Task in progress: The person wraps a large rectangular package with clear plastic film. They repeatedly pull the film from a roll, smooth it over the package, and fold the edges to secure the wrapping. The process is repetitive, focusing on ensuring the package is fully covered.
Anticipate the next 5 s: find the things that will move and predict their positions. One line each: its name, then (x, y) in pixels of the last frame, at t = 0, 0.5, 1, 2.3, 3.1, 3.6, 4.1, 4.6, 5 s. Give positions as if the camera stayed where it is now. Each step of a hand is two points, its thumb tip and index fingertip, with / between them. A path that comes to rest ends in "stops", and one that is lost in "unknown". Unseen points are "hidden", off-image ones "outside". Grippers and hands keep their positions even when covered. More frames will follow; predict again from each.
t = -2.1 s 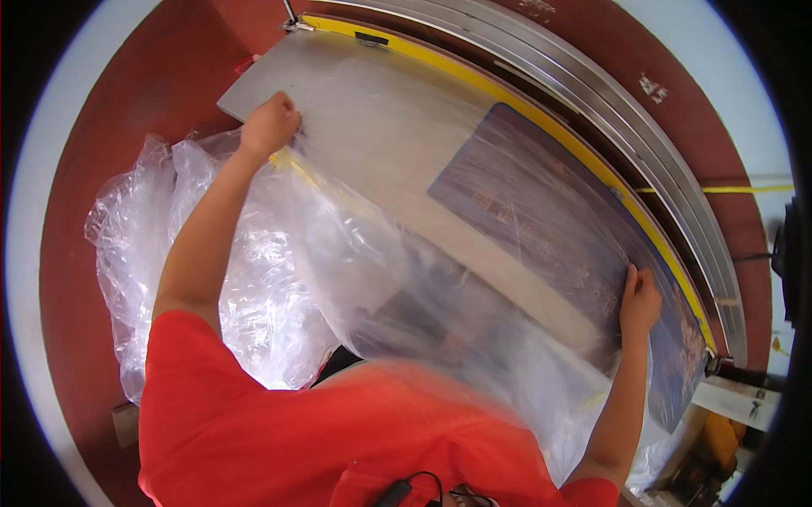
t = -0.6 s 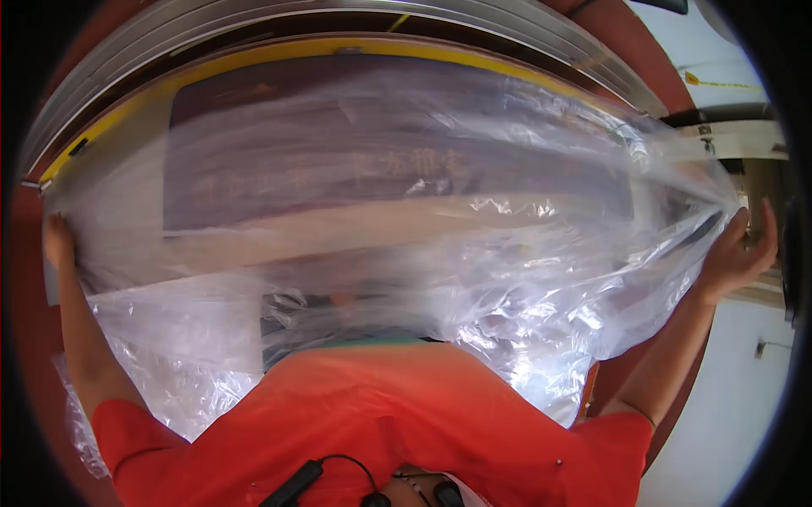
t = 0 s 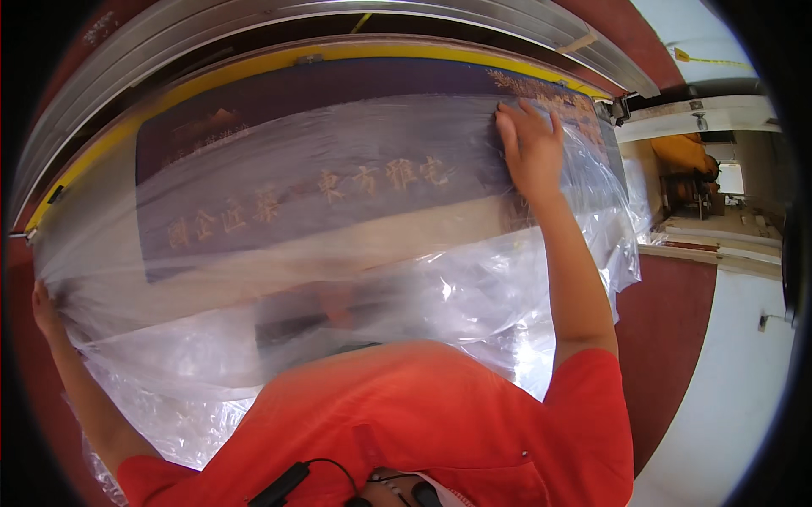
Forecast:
clear plastic film sheet: (355, 234) (317, 221) (317, 185) (330, 214) (368, 293) (386, 243) (229, 294) (235, 289) (203, 312)
left hand: (41, 290)/(40, 280) (23, 314)/(26, 308) (58, 170)/(58, 192) (106, 137)/(107, 136) (40, 350)/(41, 354) (55, 231)/(52, 230) (52, 263)/(48, 267) (54, 263)/(54, 267) (54, 255)/(54, 258)
right hand: (497, 132)/(507, 112) (543, 96)/(533, 106) (539, 65)/(545, 78) (462, 86)/(461, 88) (499, 215)/(491, 198) (599, 191)/(615, 177) (540, 133)/(547, 106) (195, 390)/(164, 363) (159, 366)/(162, 337)

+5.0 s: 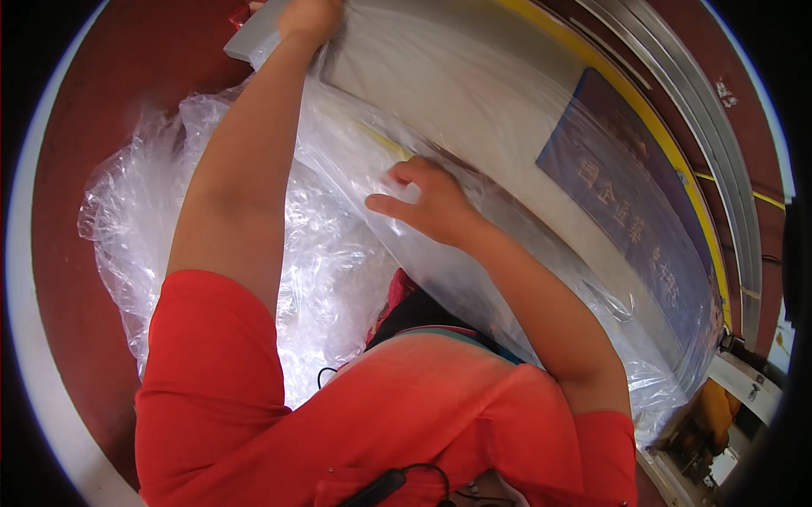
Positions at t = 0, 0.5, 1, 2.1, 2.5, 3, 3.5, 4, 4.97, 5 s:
clear plastic film sheet: (476, 215) (517, 243) (668, 320) (587, 286) (601, 285) (605, 227) (592, 223) (602, 222) (609, 305) (593, 307)
left hand: outside outside outside/(286, 1) (237, 23)/(235, 22) outside outside outside outside (451, 40)/(438, 43) (379, 29)/(368, 33)
right hand: (379, 206)/(399, 186) (640, 372)/(626, 360) unknown

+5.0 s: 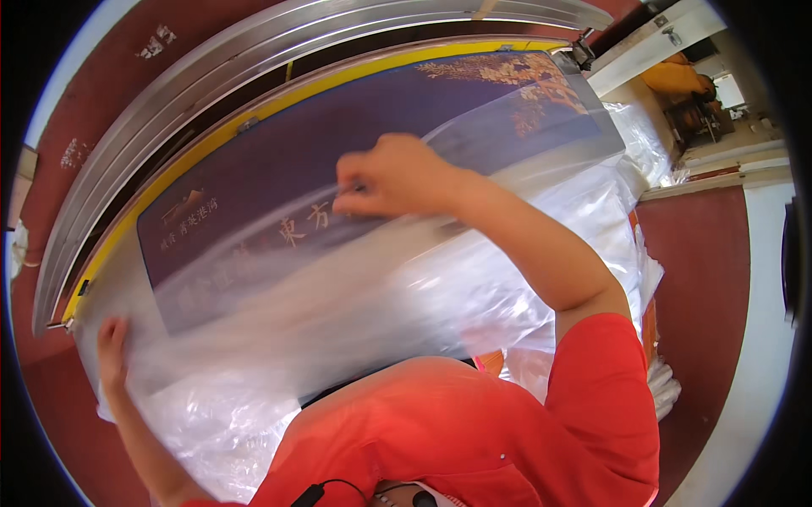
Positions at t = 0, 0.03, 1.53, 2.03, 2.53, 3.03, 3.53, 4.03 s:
clear plastic film sheet: (362, 279) (361, 293) (248, 345) (267, 330) (279, 337) (336, 298) (340, 255) (357, 269)
left hand: (122, 329)/(124, 335) (115, 355)/(117, 360) (96, 335)/(95, 337) (95, 338)/(96, 340) (94, 334)/(93, 336) (95, 331)/(96, 334) (95, 330)/(96, 334) (90, 358)/(91, 361)
right hand: (354, 202)/(361, 185) (350, 219)/(357, 201) (484, 84)/(494, 64) (187, 443)/(201, 439) (481, 279)/(466, 244) (602, 184)/(595, 172) (704, 80)/(721, 63) (492, 124)/(504, 88)

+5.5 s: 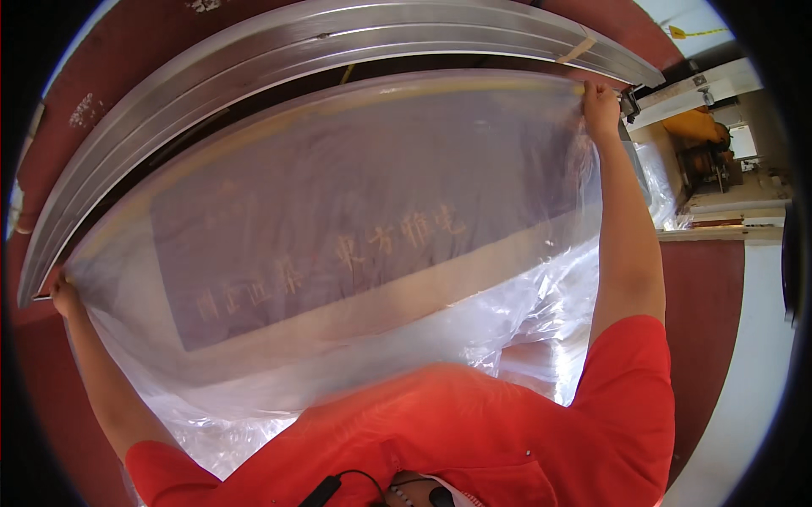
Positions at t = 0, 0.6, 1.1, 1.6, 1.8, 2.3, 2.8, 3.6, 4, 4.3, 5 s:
clear plastic film sheet: (355, 241) (338, 246) (338, 244) (405, 308) (439, 290) (480, 280) (384, 290) (324, 303) (253, 351) (273, 323) (295, 352)
left hand: (61, 272)/(63, 279) (59, 272)/(66, 272) (50, 277)/(58, 271) (182, 207)/(176, 200) (436, 154)/(415, 148) (535, 140)/(522, 137) (70, 383)/(64, 382) (84, 308)/(70, 308) (74, 310)/(78, 315) (76, 310)/(82, 311) (81, 306)/(80, 307)
right hand: (584, 81)/(588, 91) (589, 84)/(586, 91) (554, 72)/(550, 70) (413, 282)/(422, 210) (444, 284)/(473, 222) (464, 300)/(485, 248) (462, 185)/(482, 140) (584, 126)/(588, 105) (509, 90)/(506, 81) (126, 355)/(135, 348) (689, 248)/(690, 233)

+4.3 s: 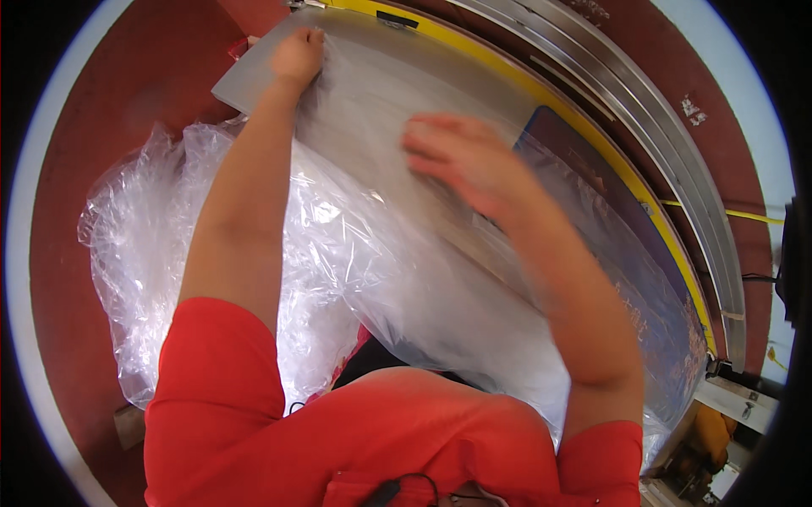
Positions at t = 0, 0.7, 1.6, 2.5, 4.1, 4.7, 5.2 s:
clear plastic film sheet: (450, 253) (560, 306) (553, 309) (542, 298) (559, 285) (581, 319) (541, 285)
left hand: (320, 31)/(314, 39) (308, 36)/(297, 36) (289, 36)/(276, 41) (266, 23)/(263, 27) (400, 35)/(406, 23) (447, 140)/(428, 143) (348, 80)/(332, 83)
right hand: (418, 125)/(408, 131) (678, 461)/(684, 454) (675, 341)/(698, 332) (682, 320)/(677, 322) (664, 273)/(657, 270) (634, 334)/(656, 319) (619, 308)/(640, 278)

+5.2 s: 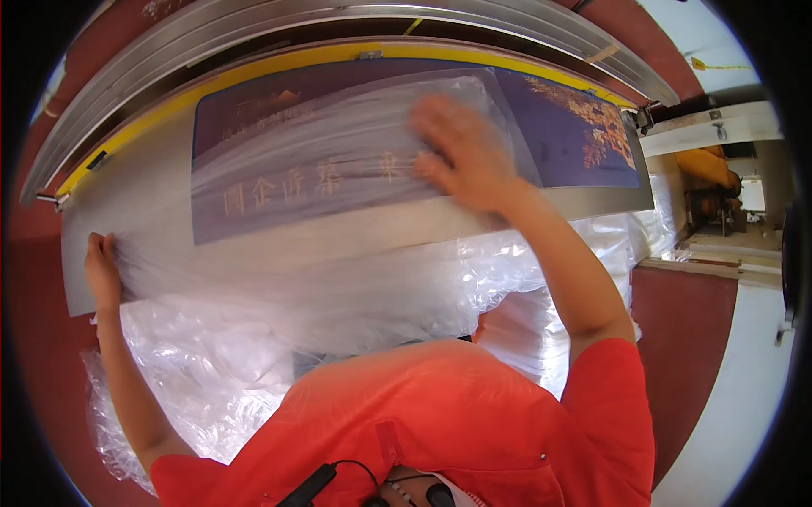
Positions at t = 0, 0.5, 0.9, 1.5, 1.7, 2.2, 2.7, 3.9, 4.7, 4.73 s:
clear plastic film sheet: (330, 228) (304, 249) (310, 255) (305, 256) (306, 265) (297, 271) (317, 202) (284, 253) (333, 330) (337, 329)
left hand: (107, 234)/(103, 245) (97, 256)/(94, 266) (101, 241)/(95, 253) (103, 248)/(95, 263) (101, 259)/(93, 275) (75, 283)/(79, 281) (120, 124)/(119, 134) (100, 284)/(106, 295) (54, 328)/(62, 315) (54, 337)/(62, 326)
right hand: (424, 175)/(420, 125) (443, 229)/(437, 167) (433, 206)/(436, 144) (451, 192)/(471, 146) (469, 181)/(484, 152) (500, 124)/(507, 132) (516, 48)/(513, 63) (435, 99)/(433, 107) (495, 323)/(500, 317) (502, 329)/(506, 324)

